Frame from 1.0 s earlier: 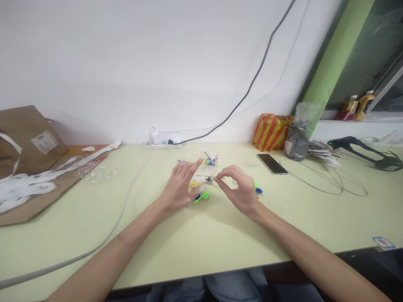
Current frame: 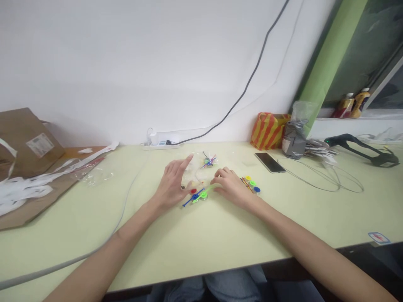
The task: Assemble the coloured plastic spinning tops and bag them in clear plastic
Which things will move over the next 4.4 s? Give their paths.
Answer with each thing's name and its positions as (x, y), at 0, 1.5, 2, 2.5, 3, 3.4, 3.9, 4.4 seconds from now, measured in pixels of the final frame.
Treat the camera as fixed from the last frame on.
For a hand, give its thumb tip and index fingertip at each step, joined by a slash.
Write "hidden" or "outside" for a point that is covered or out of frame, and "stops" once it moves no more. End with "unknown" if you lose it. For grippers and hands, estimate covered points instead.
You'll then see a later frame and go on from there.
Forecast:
black spinning top: hidden (192, 193) (184, 183) (177, 174) (171, 165) (174, 167) (178, 172) (182, 179)
green spinning top: (203, 195) (195, 186) (190, 183) (178, 170) (178, 171) (181, 175) (186, 167) (191, 178)
blue spinning top: (195, 196) (195, 196) (195, 196) (195, 196) (195, 195) (196, 202) (200, 207) (220, 169)
clear plastic bag: (194, 174) (195, 184) (194, 181) (185, 163) (173, 160) (179, 163) (187, 160) (196, 179)
left hand: (193, 181)/(192, 155) (199, 188)/(204, 162) (198, 184)/(197, 158) (186, 170)/(180, 154) (185, 163)/(183, 157) (189, 168)/(183, 159) (195, 173)/(192, 162) (200, 185)/(200, 173)
right hand: (215, 188)/(212, 186) (211, 188)/(201, 187) (211, 186)/(208, 191) (211, 185)/(204, 181) (207, 193)/(202, 194) (205, 198)/(199, 197) (202, 200)/(201, 204) (230, 167)/(222, 168)

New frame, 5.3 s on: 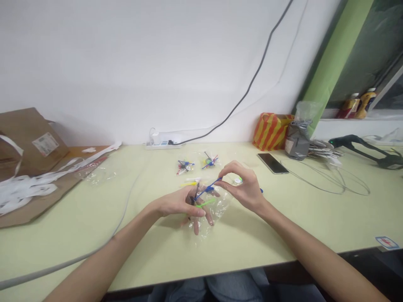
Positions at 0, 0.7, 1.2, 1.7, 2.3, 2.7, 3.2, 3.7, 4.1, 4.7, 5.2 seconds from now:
black spinning top: (192, 200) (192, 190) (180, 170) (180, 171) (181, 172) (190, 184) (197, 196) (199, 193) (183, 172) (181, 174) (191, 188)
green spinning top: (201, 206) (197, 204) (188, 171) (189, 171) (190, 172) (197, 187) (204, 202) (205, 201) (193, 173) (190, 182) (197, 203)
blue spinning top: (209, 189) (198, 190) (184, 167) (184, 168) (184, 169) (196, 181) (204, 195) (205, 193) (187, 171) (188, 173) (200, 188)
red spinning top: (195, 191) (195, 191) (195, 191) (195, 192) (196, 203) (223, 162) (222, 175) (211, 190) (189, 164) (186, 166) (201, 184)
clear plastic bag: (205, 211) (204, 195) (185, 160) (186, 162) (191, 164) (200, 185) (208, 200) (208, 203) (193, 167) (192, 170) (202, 196)
left hand: (207, 216)/(219, 195) (203, 199)/(212, 185) (196, 175)/(191, 159) (195, 175)/(194, 162) (197, 175)/(194, 164) (209, 190)/(203, 175) (214, 208)/(216, 186) (214, 205)/(217, 185) (199, 177)/(194, 161) (198, 179)/(196, 167) (206, 193)/(210, 182)
right hand: (217, 182)/(219, 180) (229, 166)/(221, 167) (208, 195)/(191, 191) (206, 197)/(197, 196) (205, 202)/(197, 210) (237, 162)/(231, 161) (229, 165)/(224, 170) (218, 180)/(220, 179) (224, 171)/(217, 167) (218, 180)/(210, 180) (245, 154)/(241, 149)

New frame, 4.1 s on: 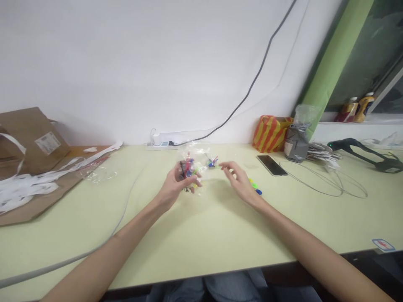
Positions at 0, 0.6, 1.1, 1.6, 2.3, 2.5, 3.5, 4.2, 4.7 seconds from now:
black spinning top: (183, 173) (181, 175) (191, 188) (198, 195) hidden hidden (186, 181) (199, 200) hidden
green spinning top: (194, 174) (190, 182) (197, 203) (196, 208) (196, 211) (211, 205) hidden hidden hidden
blue spinning top: (188, 172) (188, 174) (200, 189) (205, 196) (208, 196) (209, 195) (191, 179) (202, 199) hidden
red spinning top: (190, 164) (187, 167) (201, 185) (205, 190) (204, 194) (212, 191) (195, 174) (209, 200) (207, 200)
white spinning top: hidden hidden (235, 161) (225, 173) (196, 193) (204, 190) (186, 175) (200, 193) hidden
yellow spinning top: hidden hidden hidden hidden hidden hidden (219, 172) (225, 168) (198, 192)
clear plastic bag: (193, 168) (193, 170) (202, 196) (207, 202) (205, 207) (208, 202) (192, 181) (202, 206) (201, 205)
left hand: (199, 178)/(194, 162) (199, 180)/(196, 168) (206, 194)/(210, 182) (207, 209)/(213, 182) (209, 207)/(213, 180) (211, 208)/(215, 180) (204, 187)/(199, 166) (209, 212)/(215, 187) (210, 208)/(214, 191)
right hand: (224, 172)/(217, 168) (218, 180)/(210, 180) (245, 156)/(241, 151) (232, 163)/(232, 161) (214, 184)/(212, 187) (226, 168)/(223, 170) (227, 167)/(223, 167) (238, 161)/(237, 161) (214, 182)/(206, 187)

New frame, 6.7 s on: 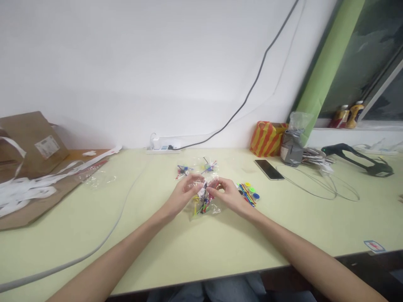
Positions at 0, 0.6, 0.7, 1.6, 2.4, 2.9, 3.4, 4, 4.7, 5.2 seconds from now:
black spinning top: (204, 200) (209, 203) (208, 203) (207, 202) (206, 215) (203, 225) (202, 229) (201, 225) (192, 203) hidden
green spinning top: (201, 211) (206, 216) (207, 215) (209, 215) (208, 229) (204, 236) (201, 244) (194, 237) (188, 213) (160, 173)
blue spinning top: hidden hidden hidden (206, 212) (203, 227) (200, 234) (198, 241) hidden hidden hidden
red spinning top: (208, 200) (215, 201) (216, 200) (214, 201) (215, 214) (213, 219) (211, 226) (208, 220) (199, 202) (165, 165)
yellow spinning top: (196, 206) (200, 204) (200, 204) (201, 203) (199, 216) (195, 224) (194, 227) (192, 221) (184, 202) hidden
clear plastic bag: (204, 201) (209, 205) (209, 205) (209, 205) (207, 218) (206, 224) (204, 233) (200, 226) (192, 204) (161, 168)
left hand: (205, 185)/(205, 182) (204, 186)/(207, 195) (203, 183)/(209, 188) (197, 179)/(200, 173) (207, 190)/(208, 193) (210, 193)/(209, 202) (203, 200)/(199, 206) (203, 194)/(198, 202) (190, 174)/(189, 179) (166, 146)/(164, 152)
right hand: (207, 188)/(208, 189) (211, 182)/(210, 185) (212, 179)/(214, 182) (219, 177)/(215, 177) (209, 185)/(210, 190) (209, 192)/(210, 197) (209, 201)/(209, 201) (211, 198)/(215, 204) (211, 186)/(217, 196) (218, 179)/(223, 189)

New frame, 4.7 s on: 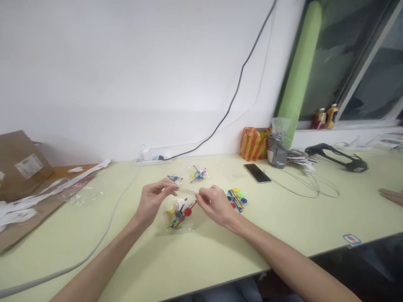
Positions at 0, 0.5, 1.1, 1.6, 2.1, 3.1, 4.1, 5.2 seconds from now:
green spinning top: (176, 225) (150, 185) (151, 186) hidden hidden hidden (152, 186) (152, 186)
red spinning top: (188, 212) (156, 176) (157, 180) hidden hidden hidden (157, 181) (157, 181)
clear plastic bag: (180, 215) (152, 180) (154, 183) hidden hidden hidden (154, 182) (154, 182)
clear plastic bag: hidden (234, 168) (234, 168) (234, 168) (234, 168) (224, 156) (180, 191) (195, 211)
left hand: (176, 185)/(176, 190) (155, 158)/(154, 163) (157, 162)/(156, 162) (170, 174)/(168, 171) (168, 173)/(168, 175) (164, 178)/(164, 162) (180, 194)/(184, 177) (188, 223)/(203, 194)
right hand: (198, 195)/(205, 205) (205, 187)/(211, 196) (204, 189)/(212, 198) (203, 191)/(211, 200) (201, 194)/(210, 203) (233, 167)/(229, 166) (201, 200)/(184, 195) (188, 227)/(180, 223)

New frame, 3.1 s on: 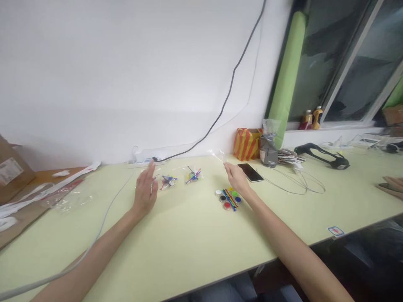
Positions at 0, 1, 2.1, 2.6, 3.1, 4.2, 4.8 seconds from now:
clear plastic bag: (219, 157) (174, 192) (190, 211) (184, 203) (175, 188) (171, 190) (176, 196)
left hand: (158, 180)/(157, 164) (175, 195)/(178, 179) (183, 224)/(197, 195) (173, 211)/(186, 185) (170, 203)/(171, 175) (170, 201)/(168, 172) (174, 207)/(173, 175)
right hand: (227, 168)/(224, 167) (195, 201)/(178, 196) (183, 228)/(174, 225) (190, 217)/(172, 209) (201, 193)/(186, 187) (217, 191)/(220, 192) (220, 192)/(219, 194)

